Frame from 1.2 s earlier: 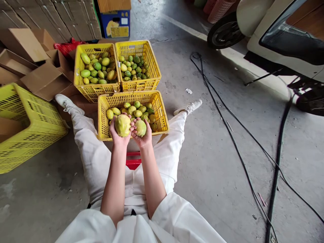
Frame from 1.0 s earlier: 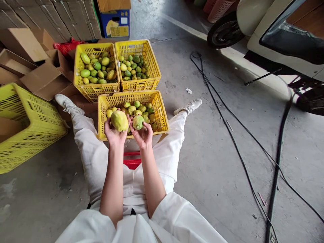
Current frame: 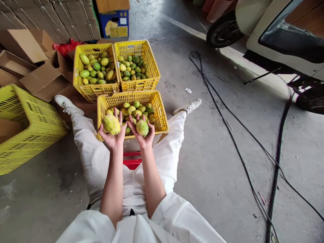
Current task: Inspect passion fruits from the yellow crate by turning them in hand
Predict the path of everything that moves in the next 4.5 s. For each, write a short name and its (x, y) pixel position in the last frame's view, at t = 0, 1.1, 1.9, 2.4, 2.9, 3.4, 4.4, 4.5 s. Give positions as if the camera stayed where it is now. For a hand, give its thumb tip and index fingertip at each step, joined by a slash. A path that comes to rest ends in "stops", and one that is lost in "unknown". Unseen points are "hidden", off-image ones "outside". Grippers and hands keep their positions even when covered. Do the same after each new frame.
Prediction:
large yellow passion fruit: (111, 124) (119, 127) (121, 126) (121, 120) (123, 128) (117, 126) (123, 129) (123, 128)
small green-yellow passion fruit: (142, 128) (144, 129) (145, 127) (145, 120) (146, 128) stops
left hand: (102, 123)/(109, 115) (110, 118)/(118, 116) (114, 118)/(120, 115) (111, 117)/(118, 112) (115, 116)/(123, 117) (105, 119)/(115, 115) (118, 119)/(124, 118) (117, 120)/(124, 118)

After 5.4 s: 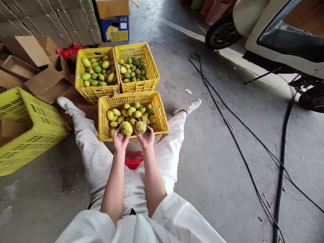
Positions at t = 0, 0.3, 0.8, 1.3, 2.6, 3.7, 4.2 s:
large yellow passion fruit: (126, 128) (117, 125) (115, 125) (122, 131) (124, 127) (120, 128) (112, 122)
small green-yellow passion fruit: (141, 127) (148, 124) (145, 125) (143, 133) (144, 128) (148, 125) (146, 121)
left hand: (120, 128)/(122, 121) (108, 121)/(115, 115) (107, 121)/(115, 115) (117, 128)/(120, 123) (116, 125)/(123, 118) (114, 121)/(120, 118) (102, 120)/(110, 111)
right hand: (146, 126)/(144, 117) (157, 120)/(150, 114) (150, 118)/(144, 117) (145, 129)/(143, 126) (147, 124)/(143, 120) (155, 119)/(149, 116) (153, 118)/(148, 110)

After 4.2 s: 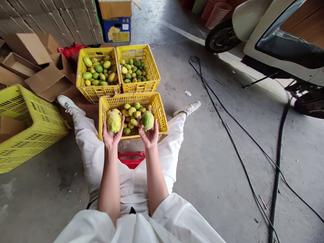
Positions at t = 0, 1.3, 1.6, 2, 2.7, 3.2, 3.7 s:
large yellow passion fruit: (113, 122) (117, 120) (126, 132) (125, 126) (121, 122) (122, 140) (119, 139)
small green-yellow passion fruit: (147, 121) (153, 122) (145, 131) (148, 124) (143, 123) (137, 129) hidden
left hand: (104, 119)/(112, 110) (105, 118)/(114, 112) (118, 126)/(123, 123) (116, 122)/(118, 116) (114, 118)/(118, 113) (117, 133)/(119, 133) (113, 134)/(115, 133)
right hand: (154, 118)/(150, 111) (159, 118)/(153, 111) (148, 127)/(144, 125) (154, 122)/(149, 116) (147, 119)/(146, 115) (142, 120)/(138, 119) (140, 112)/(137, 113)

